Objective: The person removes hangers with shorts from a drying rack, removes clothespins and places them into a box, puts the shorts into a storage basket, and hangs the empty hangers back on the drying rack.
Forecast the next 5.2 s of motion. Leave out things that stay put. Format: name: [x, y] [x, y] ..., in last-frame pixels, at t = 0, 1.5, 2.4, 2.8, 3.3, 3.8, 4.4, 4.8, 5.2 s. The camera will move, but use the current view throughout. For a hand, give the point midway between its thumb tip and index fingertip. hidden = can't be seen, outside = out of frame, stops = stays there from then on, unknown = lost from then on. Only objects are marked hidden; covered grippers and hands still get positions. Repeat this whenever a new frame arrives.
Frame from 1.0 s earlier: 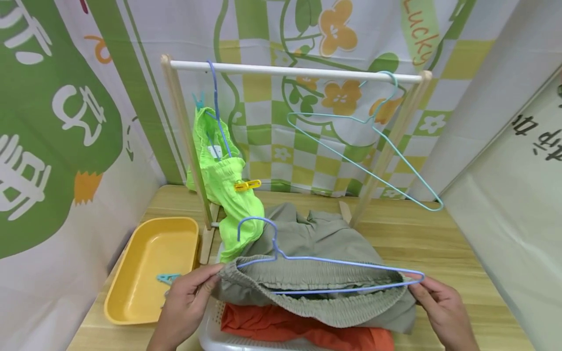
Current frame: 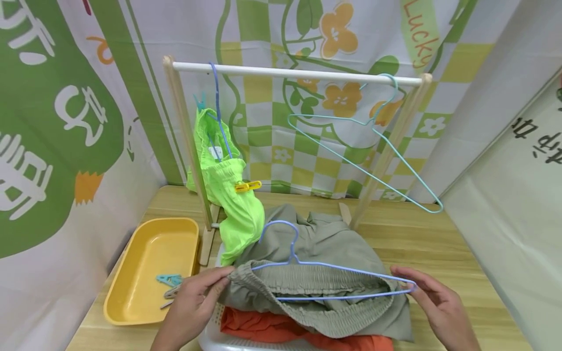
grey-green shorts: [314, 275] [318, 278] [312, 277] [311, 278] [312, 279] [299, 284] stops
blue wire hanger: [293, 259] [317, 258] [386, 253] [409, 215] [373, 168] [360, 130] [346, 115] [336, 121] [336, 120]
left hand: [239, 273] [254, 275] [249, 275] [256, 281] [263, 293] [245, 282] [249, 291] [248, 289] [245, 287]
right hand: [406, 276] [391, 291] [455, 300] [460, 283] [431, 240] [412, 201] [399, 178] [392, 185] [395, 189]

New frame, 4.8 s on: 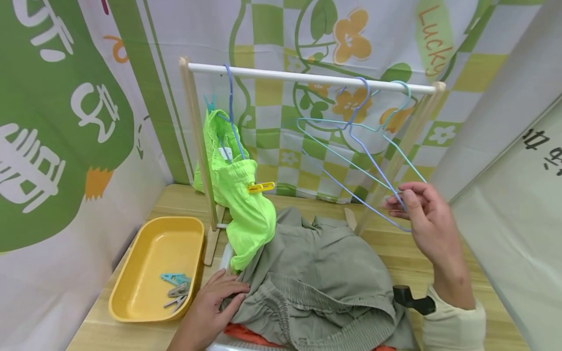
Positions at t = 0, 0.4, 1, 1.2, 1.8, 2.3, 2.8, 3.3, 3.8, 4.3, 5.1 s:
teal clothespin: [211, 103] [211, 103] [211, 103] [211, 103] [211, 103] [211, 103] [211, 103] [202, 104] [202, 103] [187, 109] [186, 114]
yellow clothespin: [261, 187] [261, 187] [261, 187] [261, 187] [261, 187] [261, 187] [261, 187] [269, 184] [271, 183] [278, 178] [283, 173]
left hand: [253, 291] [250, 289] [234, 271] [233, 268] stops
right hand: [402, 191] [405, 195] [333, 214] [311, 216] [280, 202] [265, 200] [261, 202] [272, 207] [273, 204] [281, 196] [285, 188]

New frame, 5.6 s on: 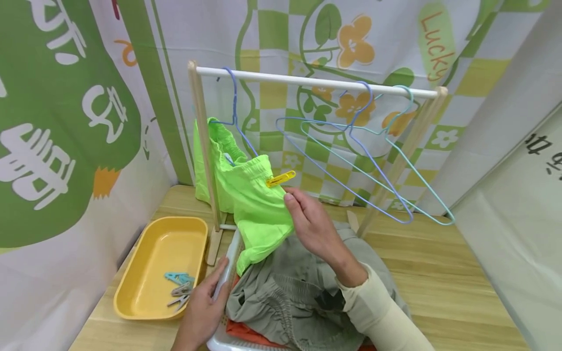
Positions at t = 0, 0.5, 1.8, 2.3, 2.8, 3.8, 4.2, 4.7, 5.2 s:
grey-green shorts: [312, 286] [312, 286] [312, 286] [331, 286] [332, 287] [337, 284] [330, 287] [321, 293] [317, 300]
teal clothespin: [194, 113] [212, 109] stops
left hand: [234, 268] [268, 289] [323, 231] [312, 233] unknown
right hand: [285, 194] [294, 206] [364, 251] [357, 239] [351, 237] [354, 240] [341, 249] [324, 280] [335, 278]

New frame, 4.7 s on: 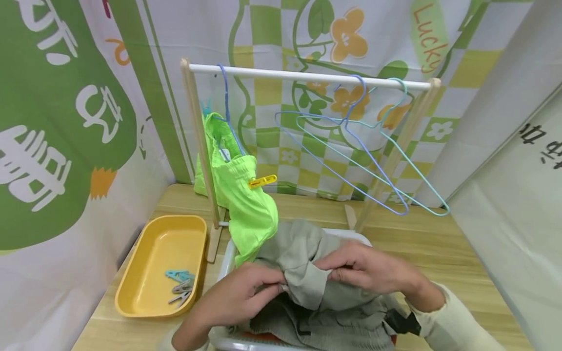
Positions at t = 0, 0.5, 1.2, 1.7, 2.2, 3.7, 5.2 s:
grey-green shorts: [316, 286] [313, 293] [312, 294] [309, 293] [303, 304] stops
blue wire hanger: [227, 118] [227, 118] [227, 118] [227, 118] [227, 118] [228, 117] [233, 107]
teal clothespin: [206, 107] [206, 107] [206, 107] [206, 107] [206, 107] [204, 104] [185, 110]
yellow clothespin: [263, 181] [263, 181] [263, 181] [263, 181] [263, 181] [267, 179] [292, 156]
left hand: [286, 290] [281, 279] [273, 289] [269, 283] [243, 270] [236, 261] [236, 262]
right hand: [320, 274] [331, 272] [354, 293] [347, 294] [323, 247] [267, 199] [295, 174]

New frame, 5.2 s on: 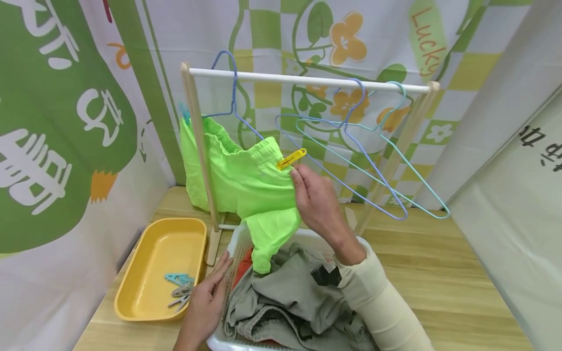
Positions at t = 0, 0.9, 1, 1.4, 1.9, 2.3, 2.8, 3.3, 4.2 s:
neon green shorts: [246, 185] [277, 190] [283, 191] [304, 204] [324, 228] [325, 249] [324, 247] [314, 266] [301, 275]
blue wire hanger: [234, 110] [275, 111] [280, 113] [306, 123] [334, 148] [340, 167] [344, 166] [318, 197] [313, 236]
teal clothespin: [185, 113] [217, 112] [221, 111] [230, 120] [233, 154] [226, 181] [238, 175] [229, 210] [229, 247]
yellow clothespin: [292, 159] [333, 165] [339, 167] [376, 182] [415, 204] [430, 215] [426, 215] [394, 235] [384, 265]
left hand: [236, 265] [238, 264] [238, 264] [239, 266] [231, 259] [197, 230] [231, 236] [226, 239] [227, 254]
right hand: [295, 176] [332, 181] [340, 184] [375, 200] [416, 223] [433, 233] [427, 233] [399, 252] [391, 281]

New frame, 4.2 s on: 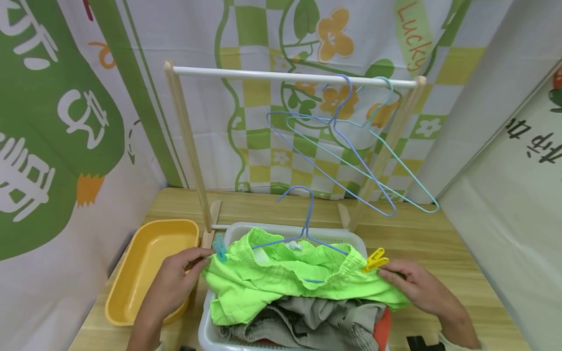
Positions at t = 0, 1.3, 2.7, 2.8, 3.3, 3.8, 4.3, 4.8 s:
teal clothespin: [220, 248] [219, 257] [164, 263] [162, 264] [168, 283] stops
yellow clothespin: [375, 260] [371, 273] stops
left hand: [219, 255] [226, 253] [175, 259] [175, 261] [181, 269] [204, 256] [286, 265] [352, 274]
right hand: [382, 276] [379, 291] [376, 290] stops

